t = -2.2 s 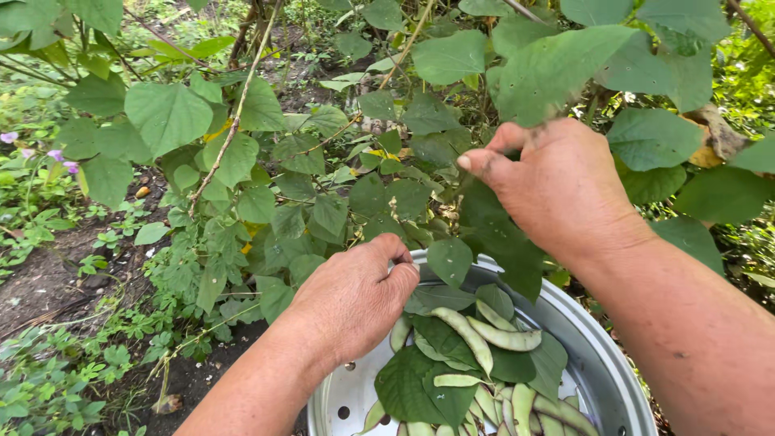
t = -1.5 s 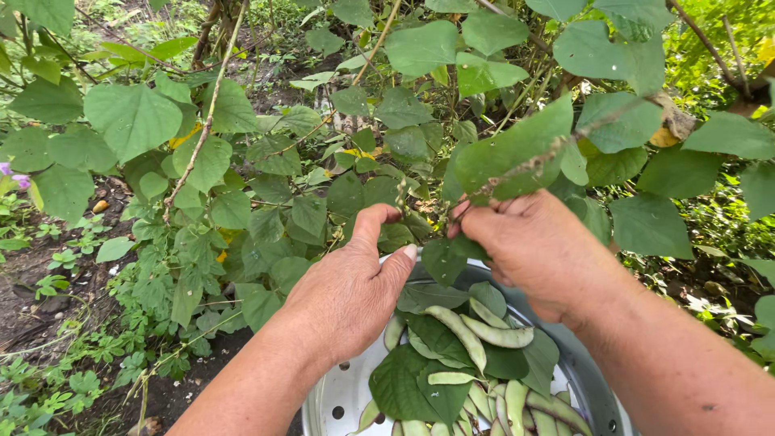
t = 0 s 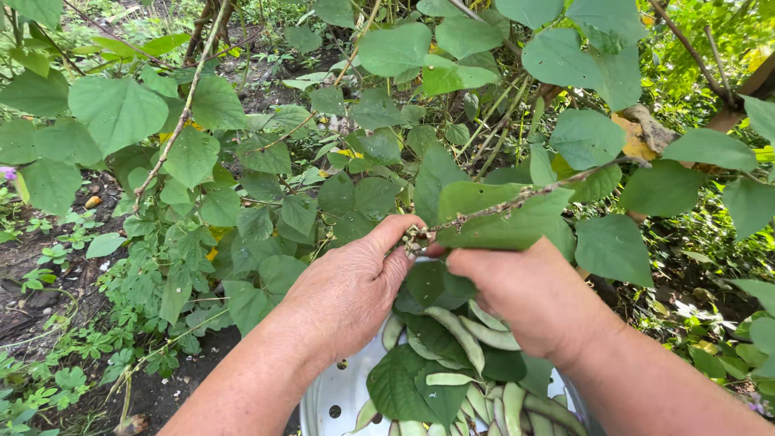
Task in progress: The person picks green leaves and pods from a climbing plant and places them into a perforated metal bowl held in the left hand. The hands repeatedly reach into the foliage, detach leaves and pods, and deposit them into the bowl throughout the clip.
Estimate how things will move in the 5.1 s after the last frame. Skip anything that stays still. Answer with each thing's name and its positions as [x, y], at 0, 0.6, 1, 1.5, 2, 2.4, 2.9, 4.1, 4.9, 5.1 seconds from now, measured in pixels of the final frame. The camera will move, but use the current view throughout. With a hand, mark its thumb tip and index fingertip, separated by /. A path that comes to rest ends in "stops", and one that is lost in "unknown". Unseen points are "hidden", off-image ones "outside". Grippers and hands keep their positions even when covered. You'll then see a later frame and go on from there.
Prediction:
perforated metal bowl with pods: [460, 369] [459, 370] [459, 370] [460, 370] [458, 370] [453, 371] [438, 374] [451, 353] [441, 339] [443, 339]
knobby vine stalk: [503, 207] [505, 213] [513, 220] [516, 221] [503, 205] hidden hidden hidden hidden hidden
pointed green leaf with small holes: [499, 216] [508, 246] [477, 310] [466, 305] [421, 331] [412, 340] [440, 342] [441, 326] [430, 316] [430, 316]
left hand: [412, 255]/[418, 227] [413, 252]/[422, 225] [415, 253]/[420, 230] [417, 255]/[420, 232] [414, 258]/[411, 221] [391, 268]/[370, 208] [375, 268]/[358, 219] [380, 256]/[353, 209] stops
right hand: [460, 263]/[441, 253] [463, 233]/[434, 262] [452, 255]/[432, 269] [443, 275]/[432, 278] [429, 295]/[420, 270] [401, 305]/[397, 283] [417, 247]/[417, 277] [460, 188]/[465, 127] [474, 176]/[481, 159] [470, 177]/[492, 166]

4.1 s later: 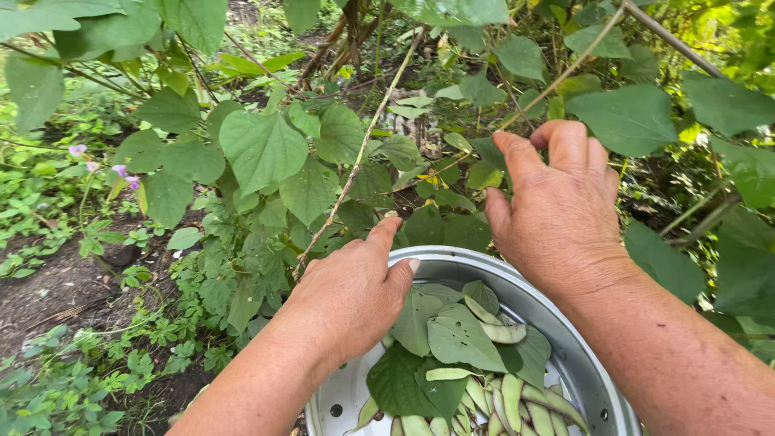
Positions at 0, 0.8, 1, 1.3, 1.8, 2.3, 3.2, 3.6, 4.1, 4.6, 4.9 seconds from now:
perforated metal bowl with pods: [470, 367] [461, 352] [462, 352] [464, 353] [465, 354] [459, 356] [456, 362] [455, 366] [455, 367] [452, 371] [445, 367]
bunch of small dark green leaves: hidden hidden [517, 241] [511, 245] [488, 203] [500, 209] [542, 251] [526, 257] [530, 261] [470, 312] [437, 340]
left hand: [406, 264]/[384, 216] [400, 261]/[377, 214] [404, 261]/[380, 213] [409, 261]/[385, 211] [410, 264]/[384, 215] [407, 267]/[383, 211] [413, 266]/[397, 215] [414, 267]/[399, 219] [416, 270]/[402, 219] [408, 271]/[396, 225] [394, 274]/[379, 228]
right hand: [492, 202]/[501, 142] [509, 191]/[517, 174] [504, 192]/[529, 182] [489, 196]/[489, 202] [484, 215]/[470, 229] [479, 210]/[473, 213] [555, 209]/[530, 213] [514, 220]/[500, 219] [515, 222]/[511, 228] [470, 252]/[452, 248] [435, 250]/[411, 249]

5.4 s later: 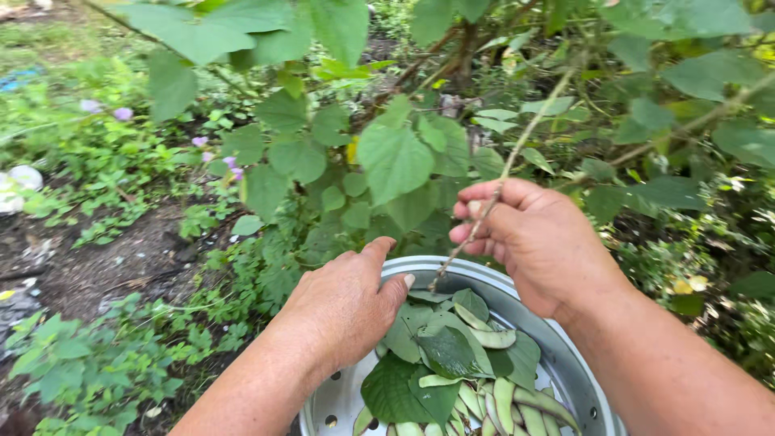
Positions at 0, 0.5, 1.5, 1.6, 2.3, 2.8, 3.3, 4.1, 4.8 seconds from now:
perforated metal bowl with pods: [464, 371] [408, 351] [397, 339] [397, 340] [408, 343] [408, 345] [391, 335] [372, 333] [382, 334]
bunch of small dark green leaves: [451, 349] [397, 333] [390, 320] [390, 320] [402, 322] hidden hidden hidden hidden
broad heart-shaped green leaf: [394, 160] [394, 160] [437, 177] [437, 182] [436, 187] [379, 341] [362, 334] [345, 335] [357, 334]
rounded green leaf: hidden hidden [375, 113] [375, 113] [375, 113] [375, 113] [375, 113] [374, 140] [368, 194]
left hand: [402, 282]/[382, 242] [351, 267]/[334, 229] [350, 254]/[338, 214] [351, 255]/[338, 213] [361, 256]/[353, 216] [363, 257]/[352, 215] [340, 250]/[327, 211] [317, 256]/[300, 219] [327, 258]/[311, 222]
right hand: [479, 209]/[464, 198] [457, 130]/[449, 147] [466, 151]/[460, 152] [467, 150]/[462, 155] [470, 165]/[457, 150] [457, 169]/[453, 172] [483, 154]/[500, 160] [465, 120]/[463, 143] [453, 158]/[451, 160]

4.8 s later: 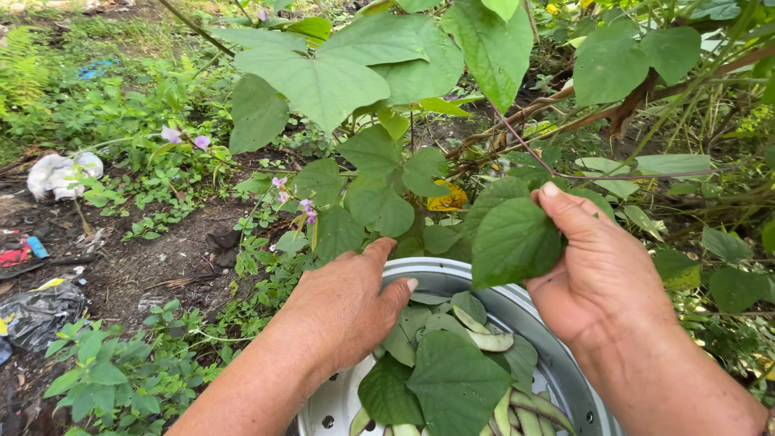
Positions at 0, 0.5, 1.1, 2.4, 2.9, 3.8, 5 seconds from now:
perforated metal bowl with pods: [460, 372] [478, 373] [484, 384] [485, 384] [482, 384] [471, 376] [468, 372]
broad heart-shaped green leaf: [457, 381] [474, 382] [478, 392] [479, 391] [476, 391] [466, 384] [462, 380]
rounded green leaf: [513, 242] [533, 245] [560, 305] [579, 339] hidden hidden hidden
left hand: [406, 285]/[384, 242] [433, 279]/[414, 234] [449, 284]/[437, 237] [455, 284]/[443, 235] [450, 286]/[439, 238] [441, 283]/[425, 234] [438, 281]/[420, 232]
right hand: [550, 188]/[545, 190] [592, 221]/[585, 217] [599, 263]/[583, 240] [587, 299]/[591, 299] [549, 295]/[550, 308] [551, 299]/[530, 299] [528, 299]/[517, 306]

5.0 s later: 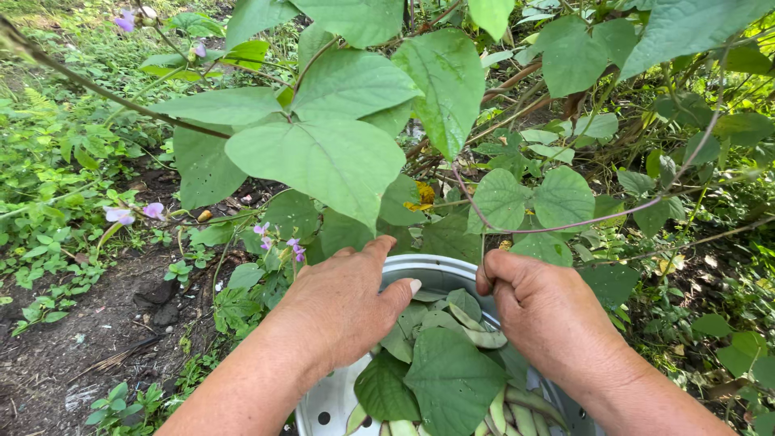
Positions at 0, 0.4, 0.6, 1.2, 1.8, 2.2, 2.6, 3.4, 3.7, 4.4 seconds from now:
perforated metal bowl with pods: [457, 369] [453, 367] [448, 364] [435, 360] [431, 353] [428, 350] [426, 350] [422, 353] [419, 351] [417, 345]
broad heart-shaped green leaf: [453, 379] [448, 376] [440, 378] [408, 373] [400, 367] [396, 364] [395, 364] [391, 368] [388, 367] hidden
rounded green leaf: hidden [495, 357] [457, 336] [457, 361] [448, 355] [444, 353] [444, 353] [439, 356] [437, 353] [449, 352]
large light green leaf: [322, 160] [322, 160] [322, 160] [322, 160] [322, 160] [535, 101] [446, 174] [476, 250] [452, 247] [390, 329]
left hand: [410, 287]/[380, 239] [402, 284]/[377, 236] [395, 283]/[371, 237] [386, 276]/[362, 224] [381, 270]/[353, 221] [377, 269]/[350, 219] [377, 271]/[349, 224] [372, 275]/[342, 228] [368, 274]/[337, 226] [357, 269]/[333, 224]
right hand: [497, 284]/[487, 292] [478, 299]/[472, 287] [482, 317]/[478, 317] [451, 257]/[442, 259] [480, 124]/[437, 146] [484, 82]/[425, 113] [459, 120]/[445, 129] [437, 191]/[430, 189] [414, 193]/[392, 187] [390, 189]/[382, 173]

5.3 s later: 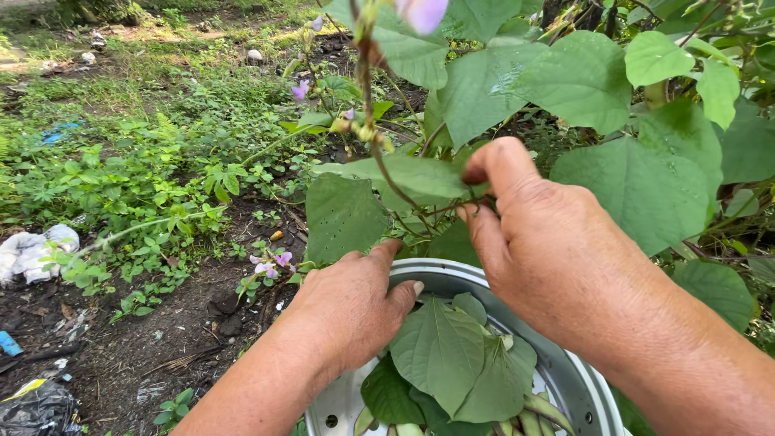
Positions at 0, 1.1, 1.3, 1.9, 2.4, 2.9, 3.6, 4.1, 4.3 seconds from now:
large light green leaf: [438, 352] [428, 365] [427, 357] stops
oval green leaf: [472, 163] hidden hidden hidden [487, 225] [479, 317] [494, 323] [482, 316] [481, 316]
veined green leaf: [400, 176] [434, 285] [454, 275] [403, 260] [403, 260] [403, 260] [462, 290] [478, 266] [480, 264]
left hand: [413, 288]/[390, 248] [389, 295]/[378, 247] [404, 291]/[375, 244] [382, 329]/[367, 253] [382, 334]/[363, 258] [400, 298]/[393, 287] [404, 294]/[376, 238] stops
right hand: [477, 215]/[485, 188] [469, 218]/[445, 221] [486, 209]/[458, 215] [455, 232]/[447, 214] [453, 231]/[462, 236] [441, 189]/[423, 218] [452, 237]/[461, 244] [468, 218]/[456, 219] [466, 223]/[450, 215]

